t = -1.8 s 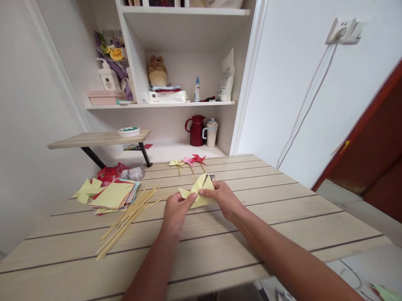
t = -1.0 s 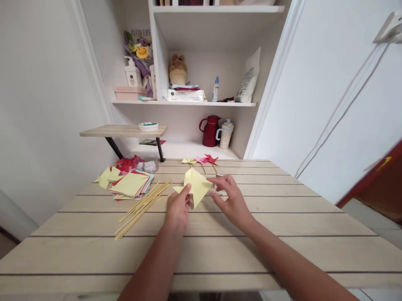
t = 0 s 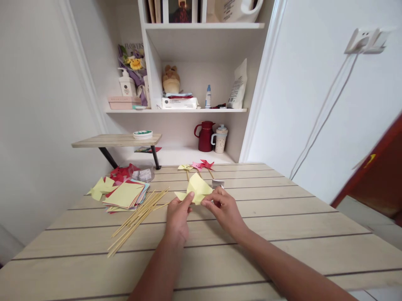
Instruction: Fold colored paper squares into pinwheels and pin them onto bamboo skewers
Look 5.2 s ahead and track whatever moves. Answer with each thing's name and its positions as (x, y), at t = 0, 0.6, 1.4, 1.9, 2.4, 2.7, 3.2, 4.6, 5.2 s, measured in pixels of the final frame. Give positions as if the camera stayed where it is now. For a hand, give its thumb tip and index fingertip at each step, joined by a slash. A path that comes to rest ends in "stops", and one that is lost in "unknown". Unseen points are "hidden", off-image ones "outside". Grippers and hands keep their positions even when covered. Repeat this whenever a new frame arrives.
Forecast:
yellow paper pinwheel: (197, 190) (198, 190) (198, 196) (201, 198) (203, 201) (204, 201) (203, 202) (203, 201) (211, 202)
left hand: (195, 192)/(192, 196) (198, 194)/(194, 198) (194, 194)/(190, 199) (199, 196)/(195, 200) (200, 198)/(196, 202) (201, 198)/(197, 202) (203, 199)/(201, 203) (206, 201)/(201, 207) (209, 203)/(212, 204)
right hand: (202, 200)/(203, 205) (204, 198)/(207, 204) (218, 191)/(208, 194) (214, 200)/(210, 204) (216, 196)/(212, 197) (215, 198)/(210, 192) (214, 210)/(211, 207) (207, 206)/(213, 209) (207, 206)/(206, 186)

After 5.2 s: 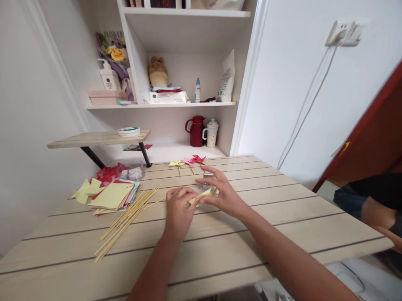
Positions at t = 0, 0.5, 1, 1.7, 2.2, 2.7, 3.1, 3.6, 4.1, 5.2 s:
yellow paper pinwheel: (201, 196) (201, 196) (202, 188) (197, 192) (187, 190) (183, 191) (185, 191) (186, 189) (186, 193) (190, 197)
left hand: (200, 198)/(202, 199) (199, 197)/(200, 196) (197, 190)/(188, 180) (199, 193)/(196, 193) (182, 190)/(181, 192) (181, 192)/(180, 193) (187, 192)/(184, 194) (183, 190)/(181, 192) (186, 191)/(184, 194) (189, 194)/(186, 194)
right hand: (198, 201)/(196, 181) (197, 198)/(200, 199) (204, 188)/(201, 186) (197, 196)/(197, 193) (207, 178)/(203, 179) (199, 196)/(189, 194) (194, 199)/(191, 201) (206, 183)/(204, 181) (199, 190)/(195, 191) (208, 190)/(203, 190)

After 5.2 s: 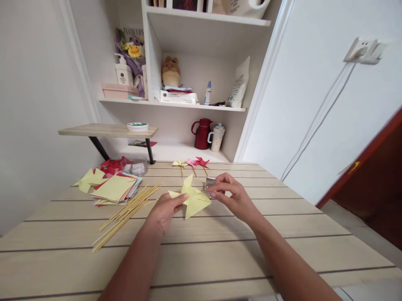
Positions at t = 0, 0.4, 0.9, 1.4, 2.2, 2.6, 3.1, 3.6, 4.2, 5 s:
left hand: (191, 194)/(188, 194) (196, 200)/(193, 199) (194, 200)/(192, 199) (197, 201)/(193, 202) (195, 200)/(192, 201) (197, 201)/(194, 202) (197, 199)/(194, 202) (196, 200)/(193, 201) (198, 200)/(194, 202) (199, 200)/(196, 201)
right hand: (211, 193)/(206, 192) (208, 201)/(203, 205) (209, 203)/(201, 206) (203, 212)/(201, 212) (206, 209)/(200, 209) (202, 212)/(200, 212) (199, 205)/(200, 209) (199, 204)/(203, 207) (200, 203)/(203, 206) (200, 201)/(203, 204)

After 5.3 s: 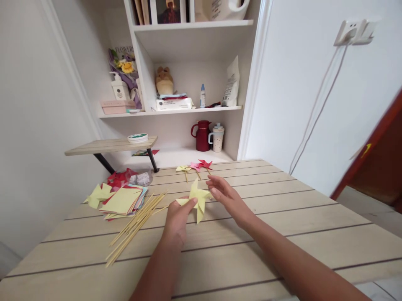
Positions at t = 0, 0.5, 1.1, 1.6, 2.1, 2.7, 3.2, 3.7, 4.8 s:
yellow paper pinwheel: (197, 199) (201, 196) (201, 197) (202, 197) (201, 199) (200, 199) (200, 196) (189, 197) (161, 189)
left hand: (199, 198)/(196, 198) (201, 197)/(198, 195) (203, 197)/(198, 197) (206, 201)/(200, 192) (203, 205)/(196, 196) (200, 201)/(200, 200) (199, 199)/(199, 196) (191, 198)/(189, 196) (163, 190)/(161, 186)
right hand: (209, 191)/(208, 178) (206, 199)/(203, 190) (204, 200)/(204, 200) (205, 199)/(207, 201) (209, 200)/(207, 200) (208, 202)/(207, 204) (206, 193)/(205, 193) (216, 183)/(208, 192) (232, 172)/(225, 178)

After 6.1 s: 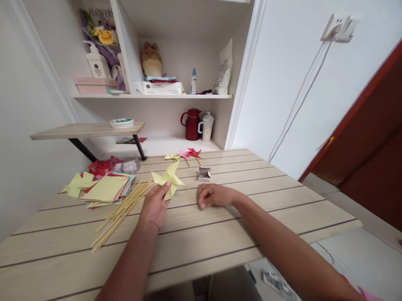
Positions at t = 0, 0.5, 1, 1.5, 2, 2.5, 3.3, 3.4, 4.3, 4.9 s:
yellow paper pinwheel: (168, 181) (173, 182) (170, 182) (170, 182) (170, 183) (171, 184) (173, 182) (171, 182) (177, 182) (178, 183)
small metal thumbtack: hidden (200, 205) (201, 207) (201, 207) (201, 208) (202, 208) (190, 190) (183, 188) stops
left hand: (171, 183)/(169, 182) (176, 184)/(175, 181) (173, 184)/(172, 181) (174, 184)/(172, 182) (175, 185)/(173, 182) (176, 185)/(174, 183) (175, 184)/(173, 181) (173, 183)/(172, 181) (177, 183)/(176, 181) (179, 183)/(178, 181)
right hand: (201, 209)/(201, 208) (199, 208)/(200, 206) (199, 200)/(196, 200) (208, 208)/(205, 203) (203, 209)/(200, 206) (203, 207)/(202, 209) (189, 191)/(191, 193) (182, 188)/(185, 189) (184, 186)/(186, 189) (185, 186)/(186, 189)

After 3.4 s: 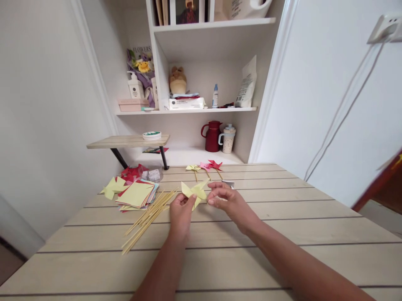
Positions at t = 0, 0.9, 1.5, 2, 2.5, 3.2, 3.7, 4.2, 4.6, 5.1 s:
yellow paper pinwheel: (195, 193) (202, 194) (203, 195) (204, 195) (206, 196) (208, 196) stops
left hand: (198, 194)/(196, 192) (201, 195)/(200, 192) (204, 195)/(202, 193) (204, 195)/(202, 194) (204, 196)/(204, 196) (203, 196)/(202, 195) (204, 197)/(205, 197) stops
right hand: (208, 201)/(210, 202) (210, 199)/(211, 203) (210, 199)/(211, 202) (211, 198)/(212, 202) (212, 198)/(212, 201) (212, 196)/(222, 173) (211, 199)/(212, 200) (211, 197)/(214, 202) stops

